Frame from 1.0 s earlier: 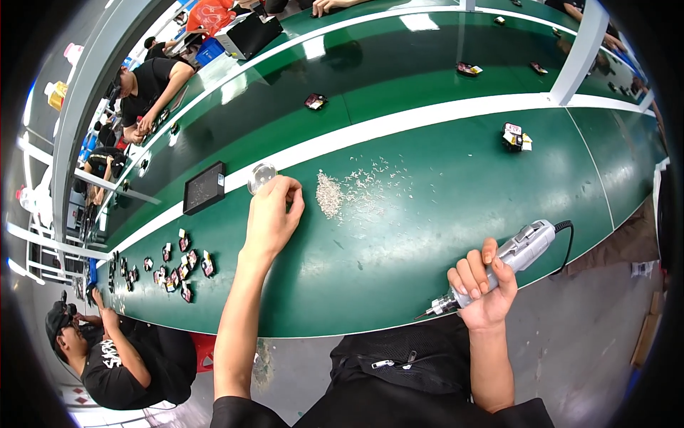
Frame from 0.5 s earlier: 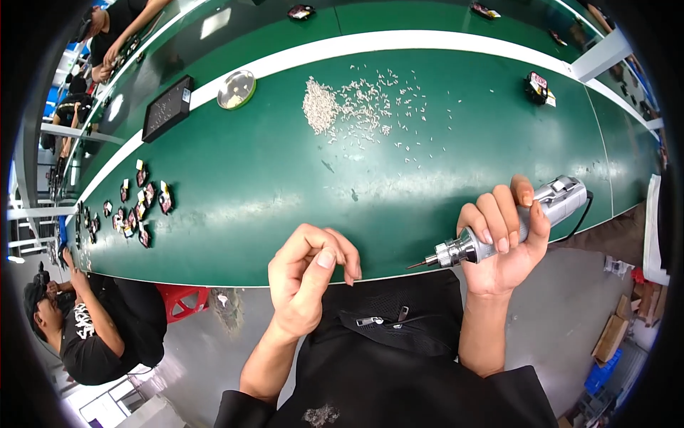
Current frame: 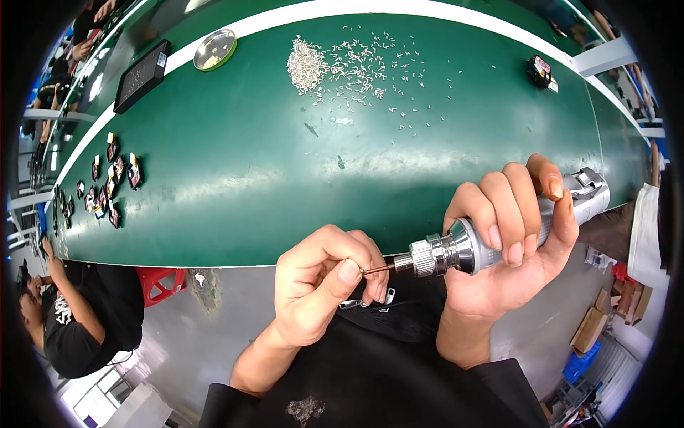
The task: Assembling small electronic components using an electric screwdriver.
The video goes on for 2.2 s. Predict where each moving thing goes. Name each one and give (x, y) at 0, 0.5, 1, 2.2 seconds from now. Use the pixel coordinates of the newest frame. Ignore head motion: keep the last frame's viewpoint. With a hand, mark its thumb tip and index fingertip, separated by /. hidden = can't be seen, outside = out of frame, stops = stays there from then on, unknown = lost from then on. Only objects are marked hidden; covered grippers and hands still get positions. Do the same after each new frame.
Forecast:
silver electric screwdriver: (504, 230) (507, 233) (512, 223) (518, 200)
left hand: (350, 264)/(364, 272) (366, 253)/(368, 261) (387, 256)/(381, 247) (251, 3)/outside
right hand: (572, 196)/(560, 193) (574, 209)/(560, 206) (563, 199)/(551, 193) (496, 191)/(489, 187)

